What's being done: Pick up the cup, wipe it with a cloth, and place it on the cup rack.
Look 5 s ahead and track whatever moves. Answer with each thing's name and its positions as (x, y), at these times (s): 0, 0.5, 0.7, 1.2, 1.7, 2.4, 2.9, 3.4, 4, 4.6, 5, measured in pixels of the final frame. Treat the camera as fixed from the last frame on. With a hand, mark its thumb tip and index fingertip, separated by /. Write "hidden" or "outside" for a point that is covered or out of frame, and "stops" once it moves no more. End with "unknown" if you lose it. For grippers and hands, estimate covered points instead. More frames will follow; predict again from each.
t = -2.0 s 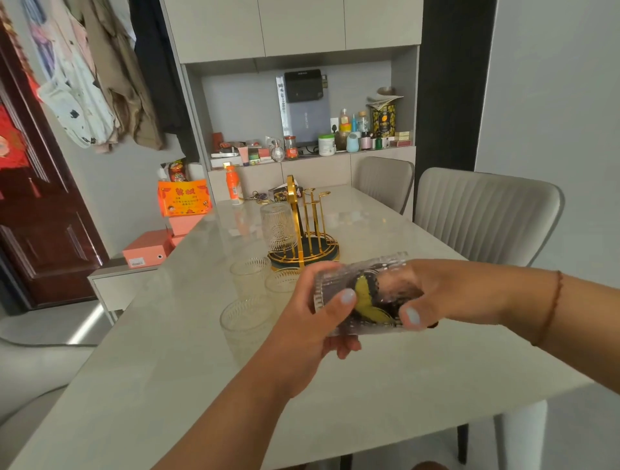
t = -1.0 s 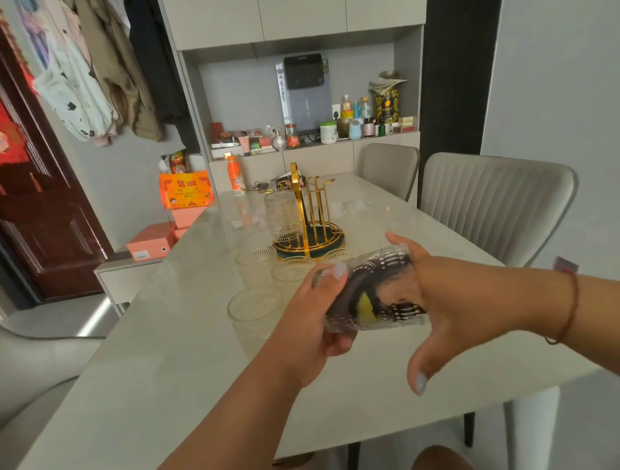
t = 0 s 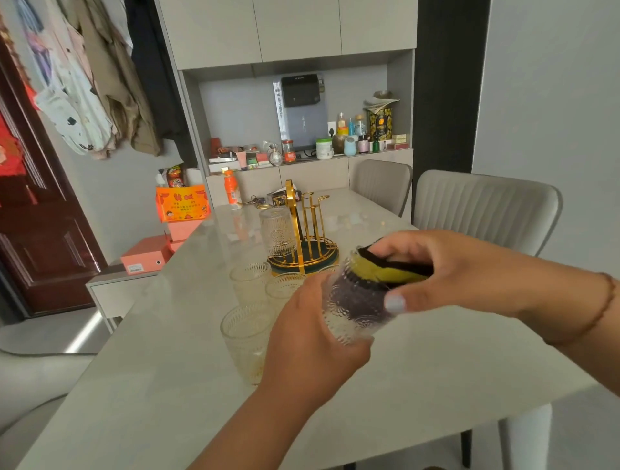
clear ribbed glass cup: (356, 298) (340, 289) (357, 304) (362, 296) (359, 289) (354, 286) (357, 292) (356, 295) (358, 325) (295, 276) (304, 263)
gray and yellow cloth: (370, 281) (349, 286) (365, 287) (363, 281) (359, 271) (356, 263) (358, 268) (358, 264) (353, 281) (402, 241) (394, 284)
left hand: (377, 339)/(353, 280) (382, 329)/(339, 280) (397, 351)/(381, 299) (409, 340)/(375, 284) (410, 337)/(356, 273) (401, 335)/(372, 279) (406, 331)/(366, 274) (400, 326)/(372, 271) (389, 330)/(391, 293) (309, 266)/(312, 242) (330, 251)/(290, 231)
right hand: (388, 310)/(357, 281) (354, 240)/(375, 287) (360, 242)/(398, 280) (331, 235)/(385, 265) (329, 222)/(374, 256) (323, 229)/(372, 251) (330, 229)/(374, 258) (326, 228)/(375, 256) (328, 257)/(371, 275) (448, 202)/(412, 210) (441, 276)/(390, 251)

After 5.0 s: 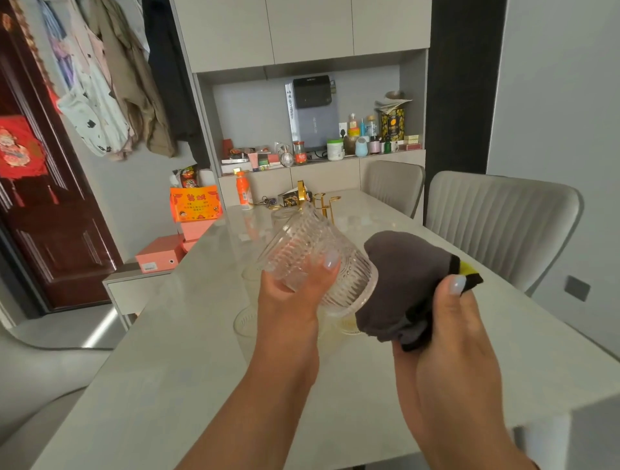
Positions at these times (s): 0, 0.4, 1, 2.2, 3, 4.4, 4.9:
clear ribbed glass cup: (318, 264) (338, 269) (345, 269) (329, 273) (359, 272) (269, 191) (279, 200)
gray and yellow cloth: (409, 286) (412, 287) (412, 311) (413, 320) (419, 254) (359, 273) (367, 287)
left hand: (344, 252)/(304, 231) (364, 273)/(346, 242) (380, 279)/(337, 241) (366, 284)/(308, 244) (364, 295)/(339, 272) (284, 189)/(262, 186) (293, 199)/(273, 209)
right hand: (459, 278)/(405, 253) (455, 272)/(411, 248) (440, 285)/(394, 274) (448, 280)/(404, 303) (421, 239)/(398, 247) (395, 239)/(357, 224) unknown

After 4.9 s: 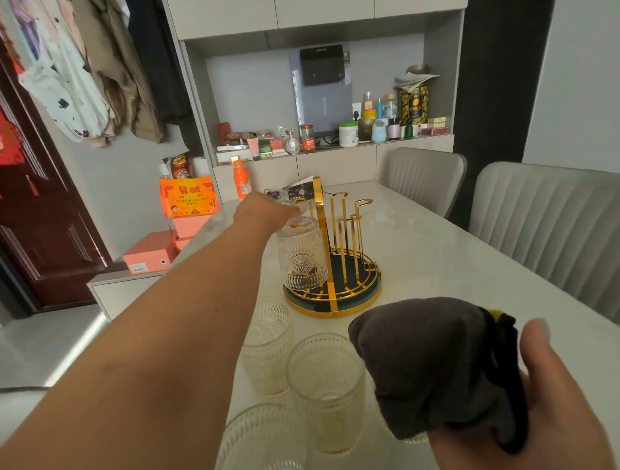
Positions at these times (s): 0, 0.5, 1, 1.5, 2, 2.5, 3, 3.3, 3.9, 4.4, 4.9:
clear ribbed glass cup: (287, 209) (288, 211) (274, 249) stops
gray and yellow cloth: (440, 367) (439, 370) (430, 374) outside outside outside outside outside hidden outside hidden
clear ribbed glass cup: (263, 444) (263, 444) (263, 444) (263, 444) outside outside outside outside outside outside outside
left hand: (305, 204)/(278, 216) (302, 208)/(275, 213) (268, 206)/(243, 215) outside/(215, 370) outside/(247, 441) outside outside outside/(364, 450) unknown

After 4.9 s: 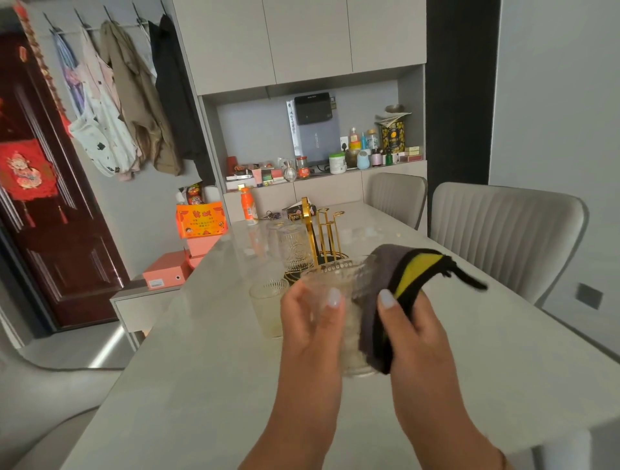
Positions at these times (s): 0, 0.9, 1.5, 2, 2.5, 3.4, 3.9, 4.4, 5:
gray and yellow cloth: (397, 291) (397, 315) (391, 280) (363, 303) (369, 340) (350, 359) (362, 344) (363, 335) (353, 330)
clear ribbed glass cup: (343, 315) (346, 321) (337, 354) (334, 358) (342, 374) (344, 352) (354, 343) (351, 330) (345, 326)
left hand: (352, 291)/(329, 266) (391, 331)/(356, 277) (369, 377)/(345, 312) (367, 373)/(350, 319) (368, 390)/(368, 330) (327, 315)/(355, 371) (350, 340)/(337, 301) (360, 313)/(338, 297) (332, 312)/(330, 290)
right hand: (370, 288)/(368, 274) (382, 290)/(352, 291) (378, 289)/(368, 255) (362, 341)/(352, 285) (392, 373)/(367, 317) (378, 427)/(366, 387) (388, 414)/(337, 359) (383, 397)/(323, 336) (364, 388)/(321, 332)

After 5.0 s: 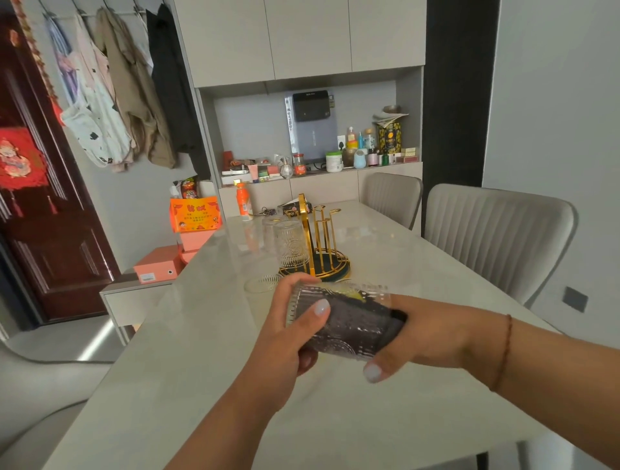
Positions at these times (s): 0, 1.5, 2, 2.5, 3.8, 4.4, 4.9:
gray and yellow cloth: (349, 324) (337, 320) (355, 314) (372, 303) (375, 304) (371, 305) (371, 308)
clear ribbed glass cup: (340, 321) (337, 314) (349, 312) (355, 311) (375, 334) stops
left hand: (329, 305)/(326, 284) (330, 283)/(326, 282) (365, 374)/(338, 254) (348, 350)/(329, 280) (418, 366)/(384, 315) (410, 360)/(382, 316) (422, 365)/(383, 303)
right hand: (358, 380)/(316, 325) (342, 365)/(313, 332) (362, 347)/(336, 325) (385, 320)/(370, 322) (346, 257)/(391, 285) (340, 262)/(380, 282) (335, 262)/(374, 286)

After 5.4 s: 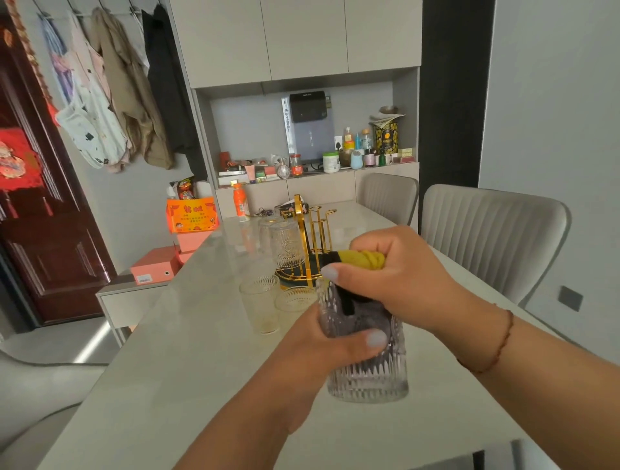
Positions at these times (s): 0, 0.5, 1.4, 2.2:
gray and yellow cloth: (360, 300) (383, 261) (371, 374) (380, 373)
clear ribbed glass cup: (364, 339) (350, 357) (318, 292) (332, 302)
left hand: (399, 355)/(390, 301) (349, 376)/(383, 339) (361, 319)/(310, 264) (384, 338)/(333, 264)
right hand: (316, 268)/(365, 283) (405, 207)/(390, 246) (428, 307)/(374, 303) (411, 309)/(363, 301)

